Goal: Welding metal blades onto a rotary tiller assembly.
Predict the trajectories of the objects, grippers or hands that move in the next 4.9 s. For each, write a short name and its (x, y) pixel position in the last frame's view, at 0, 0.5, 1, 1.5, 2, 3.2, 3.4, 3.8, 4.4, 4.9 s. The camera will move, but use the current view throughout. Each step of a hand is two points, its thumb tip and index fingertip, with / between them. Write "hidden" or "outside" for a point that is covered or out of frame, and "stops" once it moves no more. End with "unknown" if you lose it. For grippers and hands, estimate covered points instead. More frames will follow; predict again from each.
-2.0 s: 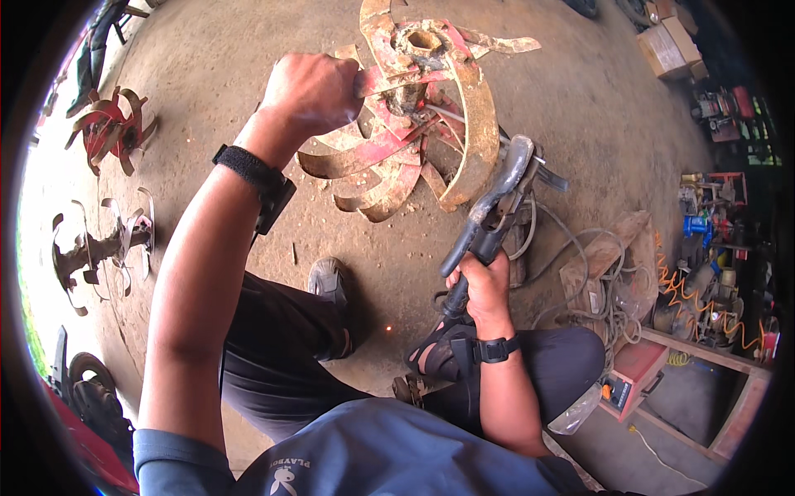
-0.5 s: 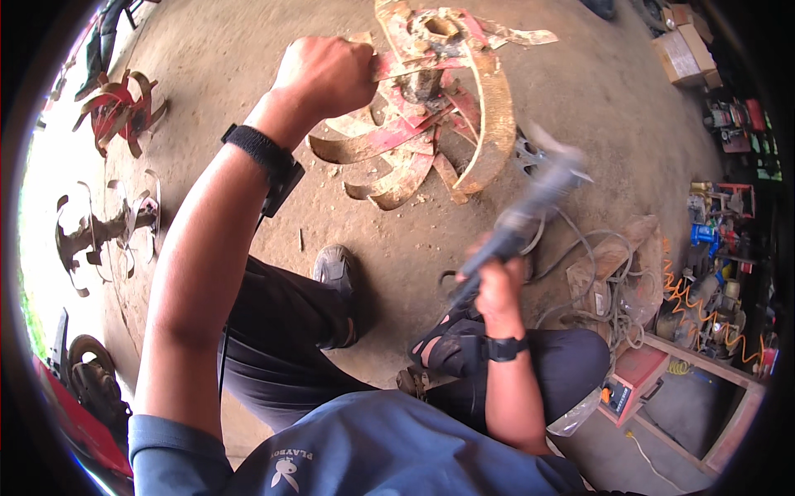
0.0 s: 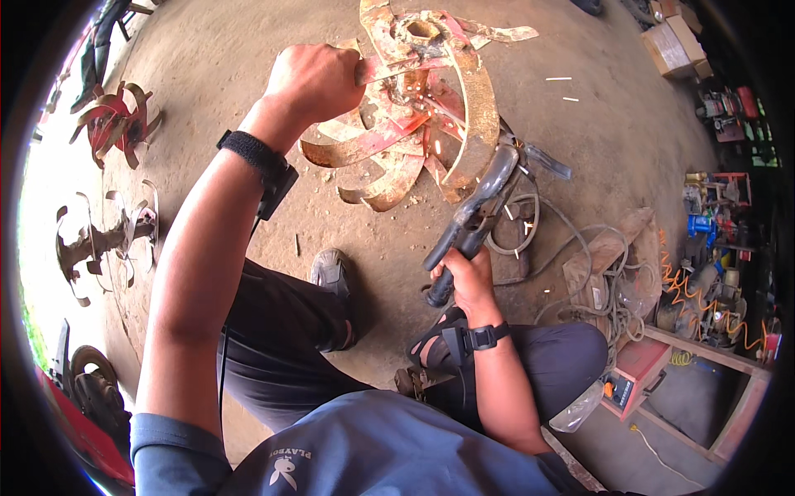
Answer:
right hand: (443, 248)/(443, 251) (456, 240)/(461, 240) (453, 237)/(455, 241) (452, 239)/(455, 243) (455, 237)/(459, 239) (450, 230)/(453, 232) stops

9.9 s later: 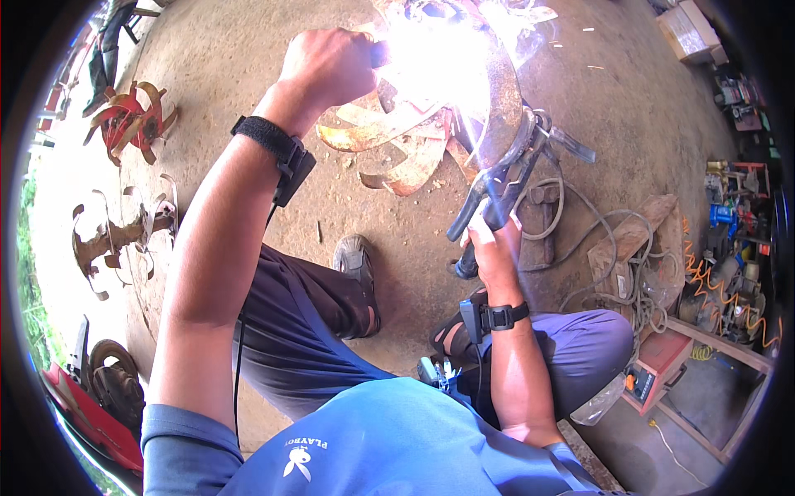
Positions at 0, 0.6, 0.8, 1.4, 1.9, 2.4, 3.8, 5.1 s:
left hand: (379, 54)/(358, 59) (374, 55)/(359, 58) (369, 58)/(361, 59) (375, 52)/(359, 55) (381, 49)/(355, 59) (370, 62)/(365, 57) (358, 56)/(366, 50) (369, 61)/(369, 63)

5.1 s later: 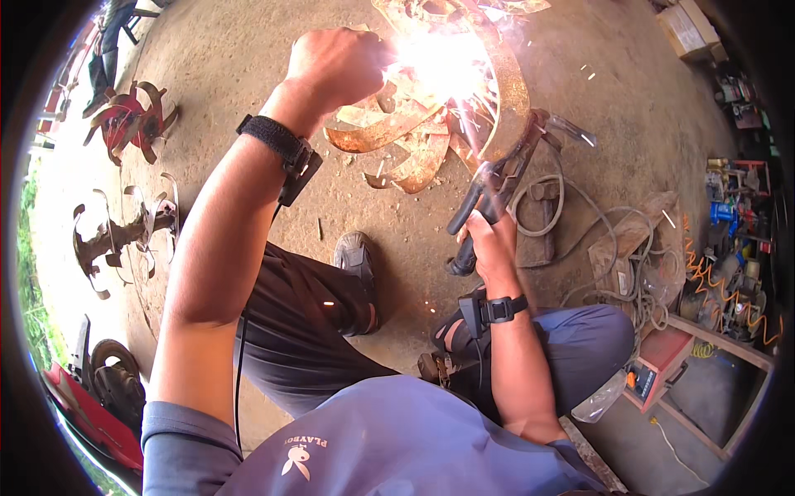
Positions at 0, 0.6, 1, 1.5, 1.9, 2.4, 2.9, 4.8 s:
left hand: (369, 59)/(369, 61) (389, 52)/(363, 59) (383, 52)/(361, 60) (373, 59)/(367, 61) (376, 60)/(367, 58) (372, 63)/(375, 63) (376, 63)/(363, 69) (381, 83)/(375, 57)

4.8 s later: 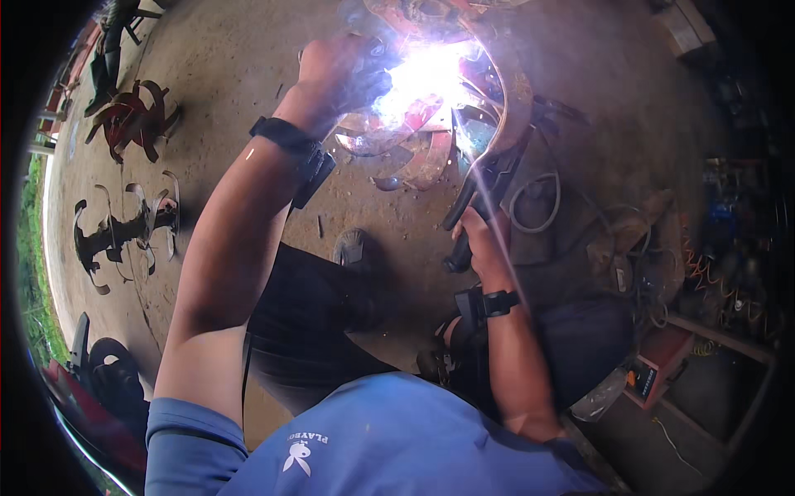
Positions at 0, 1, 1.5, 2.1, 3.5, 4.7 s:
black welding electrode holder with rod: (491, 184) (488, 186) (486, 189) (547, 209) (435, 144) (436, 149)
muddy red tiller blade assembly: (431, 83) (430, 84) (432, 85) (432, 83) (439, 67) (429, 74)
left hand: (380, 81)/(375, 56) (359, 62)/(362, 57) (366, 73)/(366, 57) (376, 70)/(385, 60) (407, 60)/(384, 47) (382, 65)/(377, 58)
right hand: (461, 206)/(461, 210) (460, 208)/(461, 213) (461, 205)/(460, 206) (515, 219)/(517, 213) (469, 187)/(483, 171) (466, 184)/(476, 167)

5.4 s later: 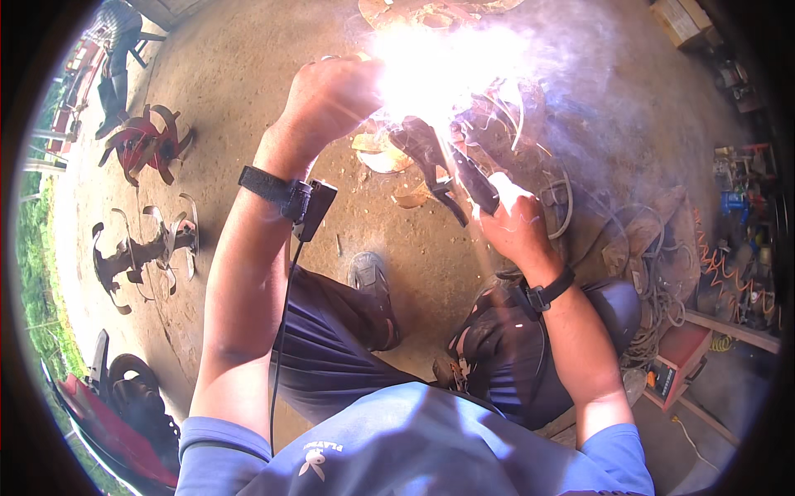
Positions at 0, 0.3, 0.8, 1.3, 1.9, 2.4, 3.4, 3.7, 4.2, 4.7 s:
left hand: (389, 87)/(383, 77) (392, 91)/(382, 77) (401, 92)/(386, 79) (395, 93)/(386, 80) (377, 93)/(379, 75) (390, 91)/(383, 75) (399, 91)/(388, 76) (380, 90)/(387, 72) (375, 86)/(377, 75) (363, 85)/(372, 76)

